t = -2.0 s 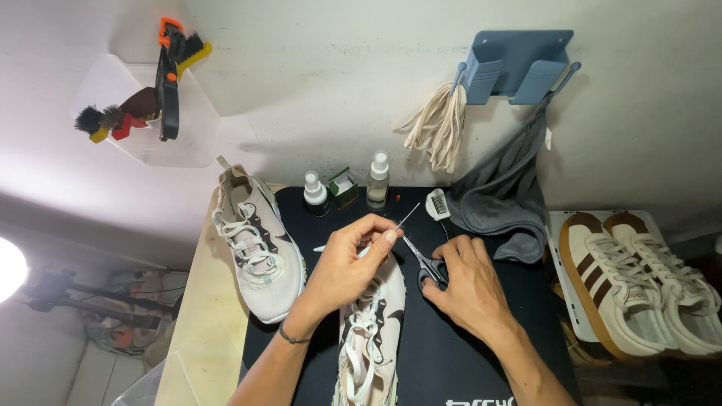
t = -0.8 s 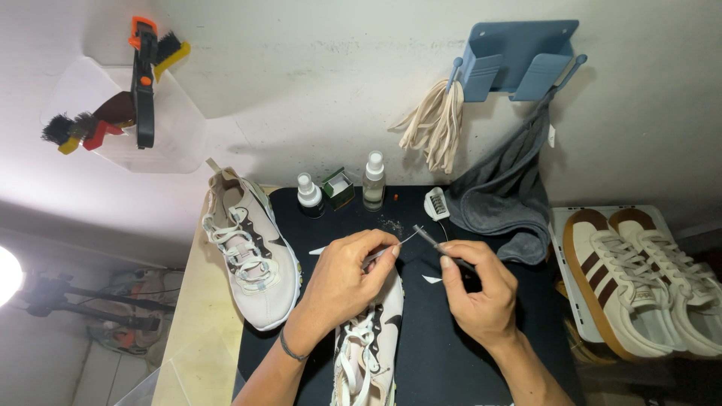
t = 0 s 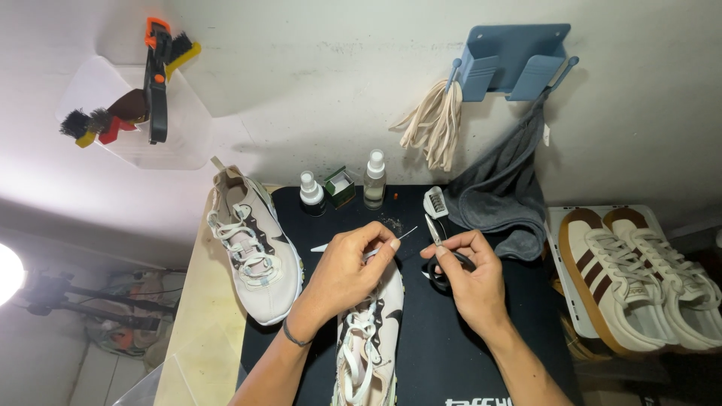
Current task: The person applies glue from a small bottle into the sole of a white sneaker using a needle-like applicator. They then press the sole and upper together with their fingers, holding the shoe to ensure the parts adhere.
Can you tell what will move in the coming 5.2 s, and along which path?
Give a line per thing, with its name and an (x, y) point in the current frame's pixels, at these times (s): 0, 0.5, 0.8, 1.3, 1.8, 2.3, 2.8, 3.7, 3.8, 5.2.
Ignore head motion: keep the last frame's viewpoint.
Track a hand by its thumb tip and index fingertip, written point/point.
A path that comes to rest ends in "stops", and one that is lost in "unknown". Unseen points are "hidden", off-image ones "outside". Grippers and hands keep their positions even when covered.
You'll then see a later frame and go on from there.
small glue bottle with needle tip: (370, 255) (369, 256) (370, 257) (369, 256) (369, 257) (368, 256) (366, 255) (385, 254) (386, 254) (352, 258)
black-handled scissors: (441, 250) (430, 258) (425, 261) (431, 254) (430, 254) (427, 259) (417, 258) (431, 276) stops
left hand: (395, 242)/(398, 250) (392, 243)/(397, 244) (396, 242)/(399, 246) (395, 241)/(400, 246) (397, 242)/(400, 248) (395, 242)/(398, 248) (395, 240)/(395, 247) (412, 246)/(413, 249) (413, 245)/(414, 248) (430, 244)/(425, 249)
right hand: (440, 249)/(441, 246) (422, 260)/(428, 253) (418, 261)/(423, 255) (426, 257)/(430, 251) (425, 257)/(427, 251) (422, 260)/(426, 254) (412, 259)/(412, 254) (466, 224)/(472, 221) (469, 220)/(472, 219) (440, 246)/(433, 234)

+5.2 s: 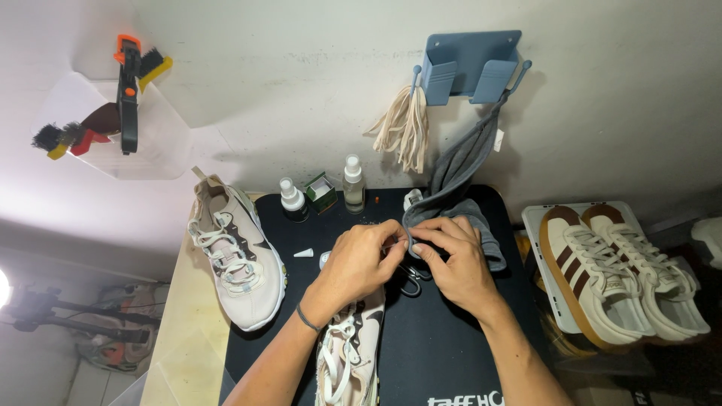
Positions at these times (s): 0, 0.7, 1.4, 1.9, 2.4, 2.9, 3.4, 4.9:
small glue bottle with needle tip: (328, 259) (328, 256) (359, 241) (356, 244) (364, 272) (381, 264) (413, 268) (448, 291)
gray cloth: (460, 187) (459, 188) (468, 186) (465, 203) stops
white sneaker with black swoosh: (351, 346) (351, 346) (351, 346) (351, 346) (351, 346) (351, 346) (350, 336) (332, 337)
left hand: (403, 244)/(400, 249) (401, 244)/(398, 253) (385, 235)/(390, 239) (388, 229)/(394, 234) (384, 216)/(392, 216) (382, 211)/(382, 216) (348, 245)/(334, 227) (345, 270)/(323, 245)
right hand: (415, 245)/(408, 234) (416, 246)/(420, 251) (445, 221)/(443, 222) (416, 240)/(410, 244) (361, 279)/(383, 260) (375, 280)/(388, 252) (404, 280)/(411, 261) (465, 297)/(451, 278)

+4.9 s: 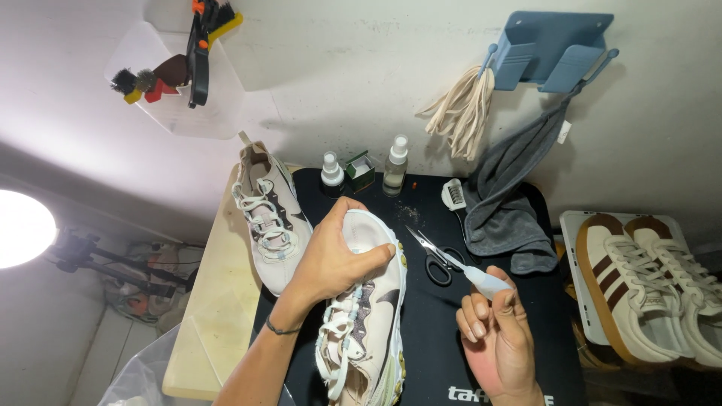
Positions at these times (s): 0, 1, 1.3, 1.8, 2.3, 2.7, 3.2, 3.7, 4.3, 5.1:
small glue bottle with needle tip: (487, 283) (477, 293) (486, 296) (491, 303) (500, 322) (503, 312) (495, 325) (485, 332) (481, 334) (478, 340)
left hand: (389, 248)/(367, 222) (391, 261)/(358, 221) (389, 257)/(357, 220) (385, 258)/(354, 220) (383, 259)/(353, 220) (384, 258)/(345, 221) (380, 254)/(351, 219) stops
right hand: (505, 291)/(491, 270) (481, 300)/(484, 284) (485, 302)/(488, 291) (483, 309)/(496, 294) (496, 325)/(505, 314) (499, 314)/(507, 307) (491, 327)/(504, 319) (475, 335)/(496, 322) (469, 336)/(487, 324) (465, 341)/(485, 327)

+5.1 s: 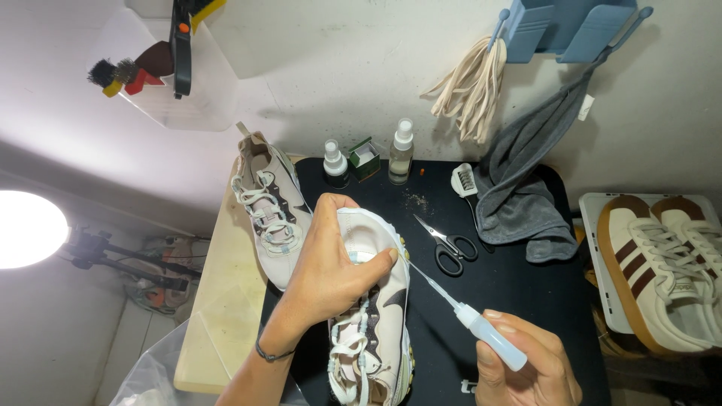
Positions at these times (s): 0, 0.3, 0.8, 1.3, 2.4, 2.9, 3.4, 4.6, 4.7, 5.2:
small glue bottle with needle tip: (493, 337) (493, 338) (495, 339) (494, 341) (495, 341) (495, 340) (495, 341) (496, 342) (496, 343) (528, 304)
right hand: (478, 339)/(500, 323) (479, 339)/(501, 326) (481, 340)/(504, 327) (482, 342)/(505, 329) (482, 339)/(505, 329) (481, 339)/(503, 326) (481, 339)/(502, 329) (483, 338)/(504, 327) (482, 338)/(505, 327) (530, 309)/(524, 296)

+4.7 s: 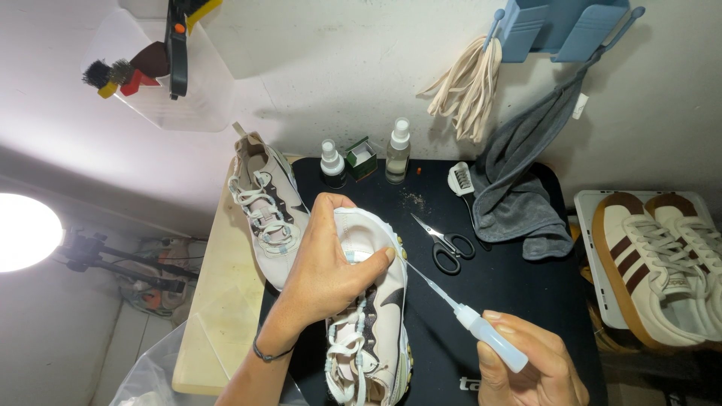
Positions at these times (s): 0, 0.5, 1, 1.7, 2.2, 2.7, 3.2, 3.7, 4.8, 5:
small glue bottle with needle tip: (494, 339) (525, 301) (486, 277) stops
left hand: (385, 250)/(353, 216) (383, 256)/(352, 213) (384, 262)/(355, 219) (384, 270)/(364, 221) (385, 269)/(365, 220) (389, 264)/(369, 213) (388, 258)/(370, 208) stops
right hand: (481, 335)/(503, 324) (527, 306)/(522, 294) (486, 284)/(504, 259) (482, 276)/(491, 267) (480, 280)/(522, 274) (413, 273)/(405, 240) (410, 265)/(404, 237) (412, 267)/(407, 238) (390, 280)/(410, 242) (390, 281)/(409, 243)

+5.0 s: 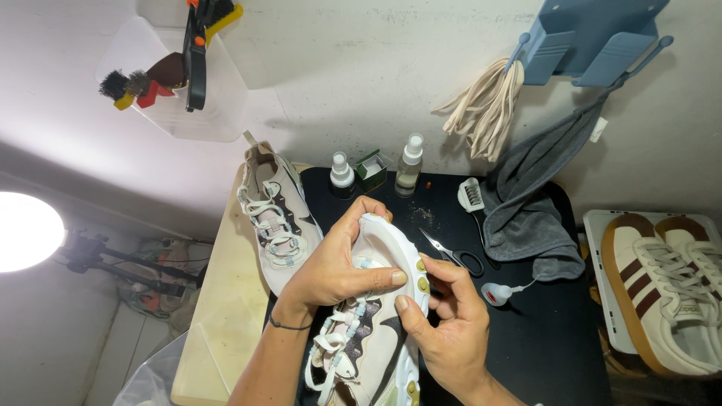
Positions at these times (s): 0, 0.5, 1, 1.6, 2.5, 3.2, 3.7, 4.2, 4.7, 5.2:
right hand: (401, 302)/(422, 262) (402, 301)/(422, 264) (402, 300)/(423, 263) (402, 303)/(424, 266) (410, 299)/(426, 268) (411, 299)/(427, 268) (410, 299)/(426, 268) (405, 309)/(427, 269) (399, 312)/(426, 269) (416, 312)/(426, 268)

